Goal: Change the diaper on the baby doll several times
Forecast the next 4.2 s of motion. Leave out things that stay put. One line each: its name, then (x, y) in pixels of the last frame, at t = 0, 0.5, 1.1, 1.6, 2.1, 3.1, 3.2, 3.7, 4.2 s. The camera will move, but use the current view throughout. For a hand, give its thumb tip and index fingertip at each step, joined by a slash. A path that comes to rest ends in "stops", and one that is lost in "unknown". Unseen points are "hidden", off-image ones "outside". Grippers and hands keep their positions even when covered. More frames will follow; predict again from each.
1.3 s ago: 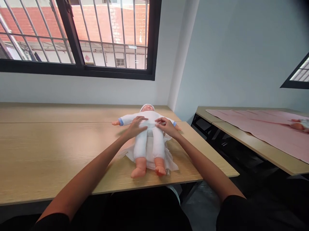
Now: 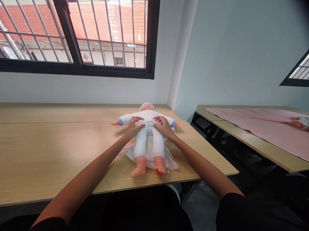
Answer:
left hand: (145, 124)/(144, 121) (144, 121)/(145, 123) (144, 122)/(143, 125) (144, 125)/(147, 124) (145, 126)/(148, 128) (145, 125)/(150, 123) (145, 125)/(150, 123) (146, 125)/(150, 126) (147, 126)/(149, 126)
right hand: (154, 124)/(153, 120) (153, 121)/(152, 123) (154, 123)/(155, 126) (153, 126)/(150, 124) (152, 127)/(148, 126) (153, 127)/(148, 122) (153, 127)/(148, 123) (153, 126)/(150, 127) (153, 124)/(150, 123)

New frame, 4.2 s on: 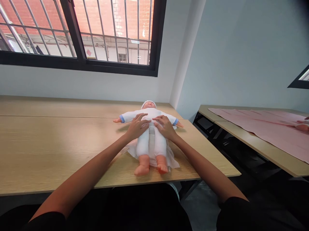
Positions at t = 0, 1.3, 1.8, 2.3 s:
left hand: (148, 124)/(151, 124) (151, 129)/(152, 116) (152, 129)/(149, 115) (157, 135)/(148, 116)
right hand: (155, 122)/(152, 121) (157, 126)/(159, 114) unknown

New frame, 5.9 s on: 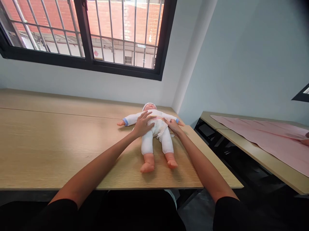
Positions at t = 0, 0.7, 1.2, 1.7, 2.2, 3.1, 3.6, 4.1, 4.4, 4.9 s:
white disposable diaper: (156, 126) (154, 126) (153, 126) (153, 126) (153, 125) stops
left hand: (153, 122)/(155, 117) (139, 118)/(141, 114) (167, 128)/(170, 127) (166, 128)/(168, 127) (170, 133)/(173, 130) (177, 134)/(169, 127) (175, 130)/(170, 122) (175, 130)/(169, 127) (168, 127)/(169, 129) (166, 126)/(167, 123)
right hand: (162, 118)/(164, 123) (162, 118)/(165, 123) (169, 118)/(170, 118) (170, 133)/(172, 137) (171, 121)/(168, 124) (169, 120)/(168, 124) (165, 118)/(163, 123) (166, 118)/(165, 125) (167, 118)/(167, 122) (167, 119)/(166, 122)

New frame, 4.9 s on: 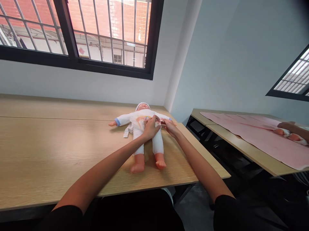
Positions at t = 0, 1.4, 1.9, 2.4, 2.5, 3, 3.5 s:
left hand: (159, 126)/(160, 122) (163, 129)/(163, 128) (165, 134)/(164, 137) (167, 133)/(164, 126) (167, 133)/(163, 125) unknown
right hand: (160, 118)/(158, 122) (159, 118)/(159, 124) (157, 117)/(156, 122) (167, 113)/(162, 118) (166, 113)/(162, 118) (162, 123)/(156, 121) (163, 122)/(158, 122)

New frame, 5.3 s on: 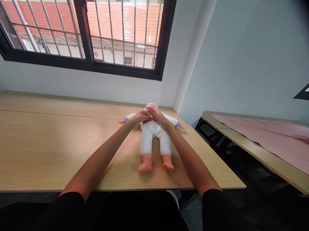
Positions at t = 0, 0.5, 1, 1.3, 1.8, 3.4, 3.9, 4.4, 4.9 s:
right hand: (149, 108)/(146, 108) (151, 104)/(147, 108) (157, 100)/(150, 105) (164, 91)/(157, 94) (155, 118)/(155, 117) (162, 114)/(162, 124) unknown

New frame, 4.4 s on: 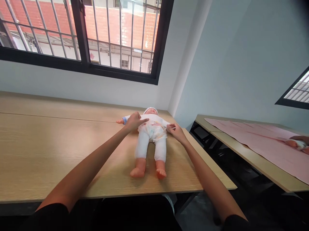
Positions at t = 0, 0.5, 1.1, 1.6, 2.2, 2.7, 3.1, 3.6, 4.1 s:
baby doll in white outfit: (152, 130) (150, 133) (152, 133) (152, 133) (152, 133) (152, 134) (150, 134) (146, 136) (143, 139)
white disposable diaper: (153, 131) (151, 132) (153, 132) (153, 132) (153, 132) (153, 133) (151, 135) (147, 137) (144, 139)
left hand: (149, 121)/(141, 122) (148, 138)/(147, 139) (149, 137)/(147, 138) (150, 138)/(145, 138) (150, 136)/(144, 138) (150, 139)/(143, 140) (145, 143)/(137, 143) (142, 145)/(132, 144) (138, 144)/(132, 147)
right hand: (165, 125)/(166, 129) (155, 139)/(158, 136) (162, 137)/(162, 137) (160, 137)/(162, 137) (162, 137)/(163, 137) (163, 138)/(165, 139) (159, 141)/(161, 142) (156, 143)/(159, 144) (154, 143)/(158, 143)

